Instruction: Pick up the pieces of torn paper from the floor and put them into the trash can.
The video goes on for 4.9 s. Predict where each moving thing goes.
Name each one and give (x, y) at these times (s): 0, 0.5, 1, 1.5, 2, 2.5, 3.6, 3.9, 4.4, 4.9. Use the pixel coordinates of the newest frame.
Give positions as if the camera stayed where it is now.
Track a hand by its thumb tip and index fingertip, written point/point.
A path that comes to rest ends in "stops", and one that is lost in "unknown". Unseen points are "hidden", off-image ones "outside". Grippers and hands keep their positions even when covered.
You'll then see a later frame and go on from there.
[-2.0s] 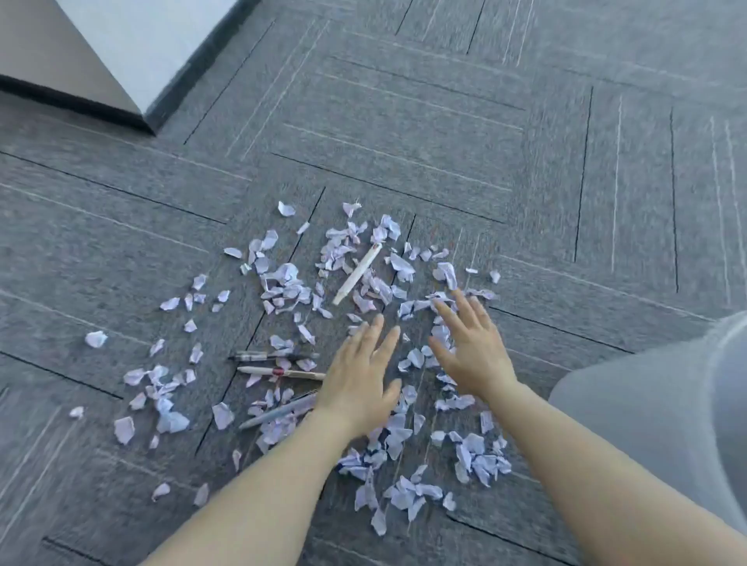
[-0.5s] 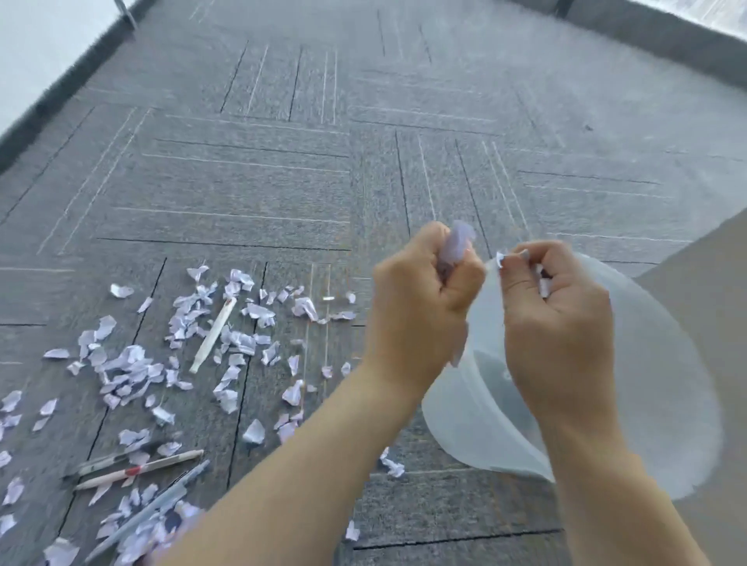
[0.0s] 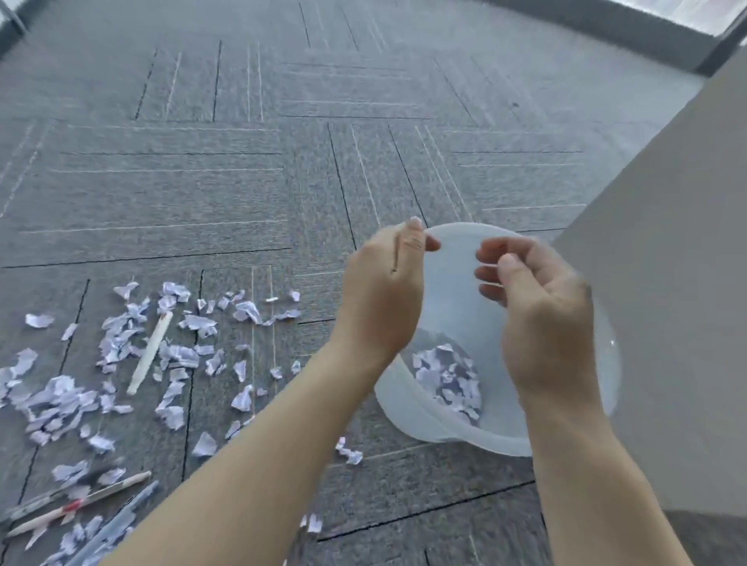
handful of torn paper: hidden (230, 370) (221, 395) (246, 441) (239, 478) (249, 460) (427, 403) hidden hidden hidden
handful of torn paper: (88, 543) (88, 543) (88, 543) (88, 543) (88, 543) (88, 543) (88, 543) (88, 543) outside outside
left hand: (410, 215)/(438, 241) (203, 379)/(195, 354) (197, 413)/(216, 408) (248, 490)/(234, 446) (251, 540)/(213, 472) (233, 466)/(226, 481) (261, 346)/(289, 349) (132, 551)/(139, 528) outside/(103, 550) outside
right hand: (507, 255)/(477, 248) (249, 367)/(251, 335) (239, 380)/(228, 367) (261, 476)/(252, 422) (252, 501)/(238, 449) (268, 451)/(269, 448) (309, 324)/(286, 325) (207, 475)/(194, 444) outside/(132, 528) outside/(118, 552)

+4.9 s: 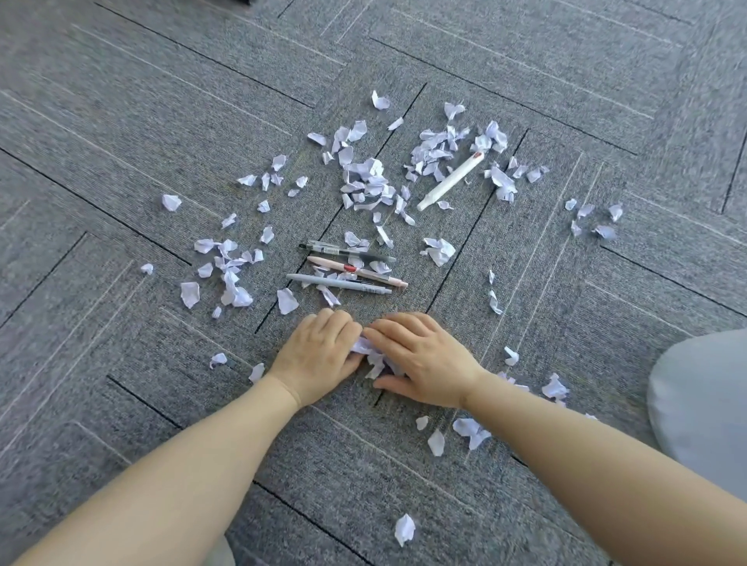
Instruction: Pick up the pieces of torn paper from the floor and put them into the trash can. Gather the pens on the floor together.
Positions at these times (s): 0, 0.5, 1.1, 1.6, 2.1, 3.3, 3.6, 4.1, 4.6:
black and clear pen: (347, 252) (347, 252) (347, 252) (347, 252) (347, 252) (347, 252) (347, 252) (340, 245) (415, 212)
light blue pen: (338, 284) (338, 284) (338, 284) (338, 284) (338, 284) (338, 284) (338, 284) (344, 288) (355, 302)
handful of torn paper: (369, 352) (379, 321) hidden hidden hidden hidden hidden hidden hidden
left hand: (359, 348)/(351, 336) (349, 308)/(343, 328) outside (636, 218)/(646, 224) (289, 264)/(292, 242) (270, 270)/(273, 237) (285, 337)/(298, 323) (328, 288)/(325, 249) (329, 292)/(333, 256)
right hand: (371, 380)/(366, 328) (414, 333)/(417, 333) outside outside (398, 253)/(383, 224) (361, 245)/(343, 238) (423, 299)/(415, 292) (372, 254)/(355, 254) (359, 264)/(342, 246)

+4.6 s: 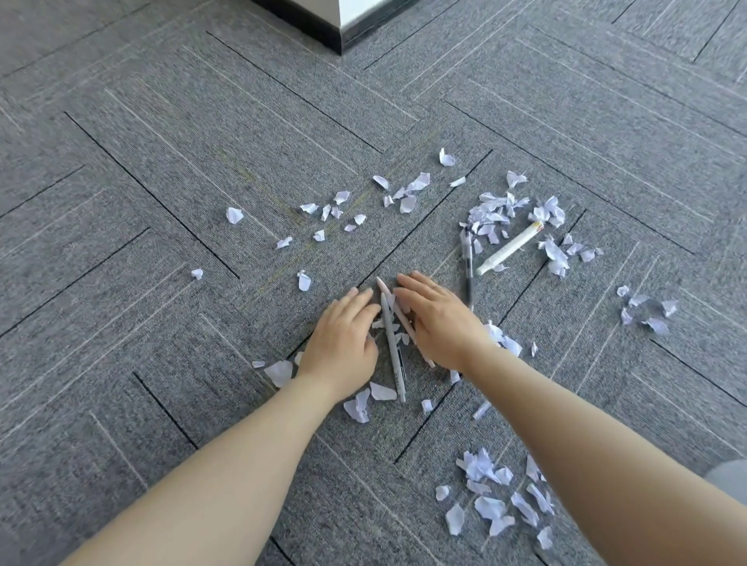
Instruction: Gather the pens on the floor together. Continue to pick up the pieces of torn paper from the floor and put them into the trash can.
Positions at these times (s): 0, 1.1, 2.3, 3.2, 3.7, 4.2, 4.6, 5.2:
pink pen: (405, 322) (398, 330) (446, 259) stops
light blue pen: (393, 347) (399, 361) (366, 292) stops
handful of torn paper: hidden hidden (443, 359) (435, 396) (383, 410) (415, 386) outside outside
left hand: (370, 331)/(379, 297) (385, 365)/(394, 344) (360, 347)/(375, 330) (424, 406)/(427, 355) (389, 460)/(371, 375) (424, 394)/(402, 388) outside unknown
right hand: (406, 310)/(390, 288) (397, 337)/(410, 335) (466, 320)/(479, 289) (447, 398)/(441, 351) (419, 476)/(438, 392) (437, 389)/(442, 390) outside unknown

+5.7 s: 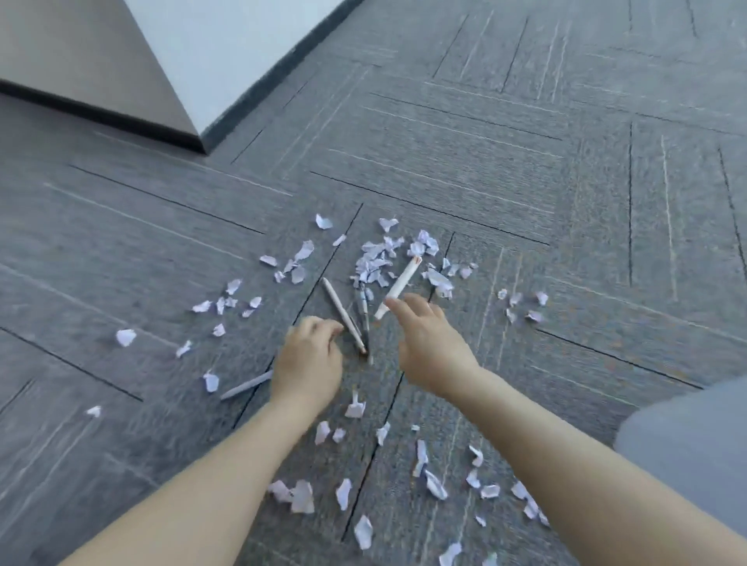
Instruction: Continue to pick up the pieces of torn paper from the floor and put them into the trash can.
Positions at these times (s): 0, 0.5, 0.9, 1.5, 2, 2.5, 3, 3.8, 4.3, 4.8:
white pen with orange mark: (398, 287) (398, 287) (398, 287) (398, 287) (398, 287) (398, 287) (398, 287) (398, 287) (401, 305) (304, 287)
pink pen: (344, 315) (344, 315) (344, 315) (344, 315) (344, 315) (344, 315) (344, 315) (344, 315) (332, 295) (304, 308)
black and clear pen: (365, 323) (365, 323) (365, 323) (365, 323) (365, 323) (365, 323) (365, 323) (365, 323) (354, 300) (310, 320)
handful of torn paper: (375, 261) (376, 264) (383, 266) (424, 240) (436, 274) (467, 292) outside outside hidden hidden
handful of torn paper: (251, 289) (233, 294) (285, 267) (280, 261) (279, 282) (294, 290) outside hidden hidden hidden
left hand: (327, 340)/(339, 326) (268, 294)/(234, 265) (311, 272)/(305, 238) (316, 258)/(302, 270) (306, 266)/(291, 290) (328, 272)/(311, 301) outside (476, 318)/(478, 322) (376, 318)/(363, 313) (289, 318)/(278, 302)
right hand: (411, 334)/(389, 295) (346, 264)/(350, 239) (343, 274)/(360, 256) (410, 220)/(419, 231) (417, 276)/(425, 263) (461, 295)/(458, 297) outside (551, 311)/(531, 325) (441, 341)/(427, 352) (413, 298)/(404, 274)

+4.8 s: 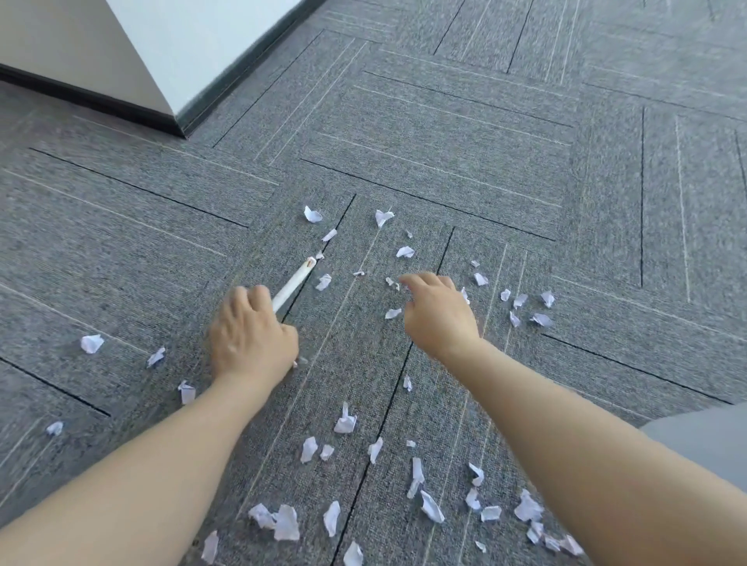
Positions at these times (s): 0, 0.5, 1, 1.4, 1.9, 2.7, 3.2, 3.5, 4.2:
white pen with orange mark: (292, 286) (273, 285) stops
pink pen: (293, 311) (264, 326) stops
black and clear pen: (300, 324) (254, 347) stops
handful of torn paper: hidden hidden hidden hidden (388, 291) (391, 314) (401, 326) (401, 326) (440, 334)
left hand: (275, 322)/(262, 304) (329, 276)/(331, 245) (331, 279)/(333, 252) (328, 273)/(324, 247) (336, 276)/(326, 239) (361, 297)/(374, 272) (361, 306)/(379, 290) (372, 307)/(389, 287) (414, 315)/(431, 284)
right hand: (411, 300)/(402, 273) (389, 286)/(382, 270) (359, 233)/(344, 210) (341, 226)/(315, 226) (376, 253)/(363, 241) (419, 319)/(403, 308) (418, 265)/(394, 239) (452, 296)/(432, 297) (519, 304)/(537, 280)

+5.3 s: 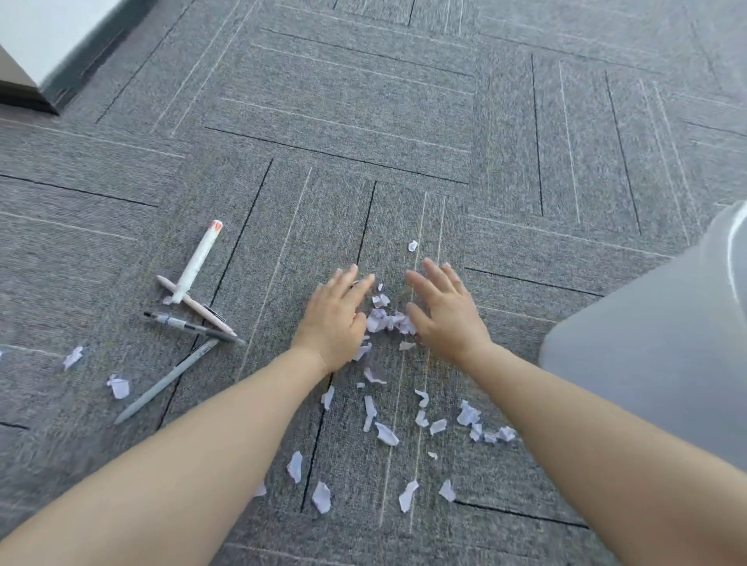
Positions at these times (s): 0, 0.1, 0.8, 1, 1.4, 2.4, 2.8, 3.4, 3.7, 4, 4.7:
handful of torn paper: (388, 320) (384, 320) (368, 389) (360, 358) (363, 341) outside hidden hidden hidden hidden hidden
small paper scraps: hidden hidden hidden hidden hidden hidden (390, 287) (386, 288) (386, 288) (418, 251) (409, 286)
small paper scraps: hidden hidden hidden hidden hidden (345, 324) (345, 324) (327, 279) (350, 275) (367, 286) (376, 306)
left hand: (361, 309)/(372, 274) (370, 319)/(389, 291) (368, 420)/(355, 344) (360, 366)/(354, 336) (359, 345)/(342, 356) outside (339, 337)/(328, 310) (337, 280)/(333, 284) (354, 270)/(347, 273) (378, 287)/(371, 293) (373, 314)/(376, 313)
right hand: (407, 303)/(405, 271) (399, 316)/(395, 285) (368, 424)/(385, 358) (366, 374)/(373, 343) (394, 344)/(387, 340) outside (410, 290)/(391, 269) (386, 283)/(391, 286) (381, 288)/(389, 291) (419, 254)/(420, 259) (410, 286)/(408, 294)

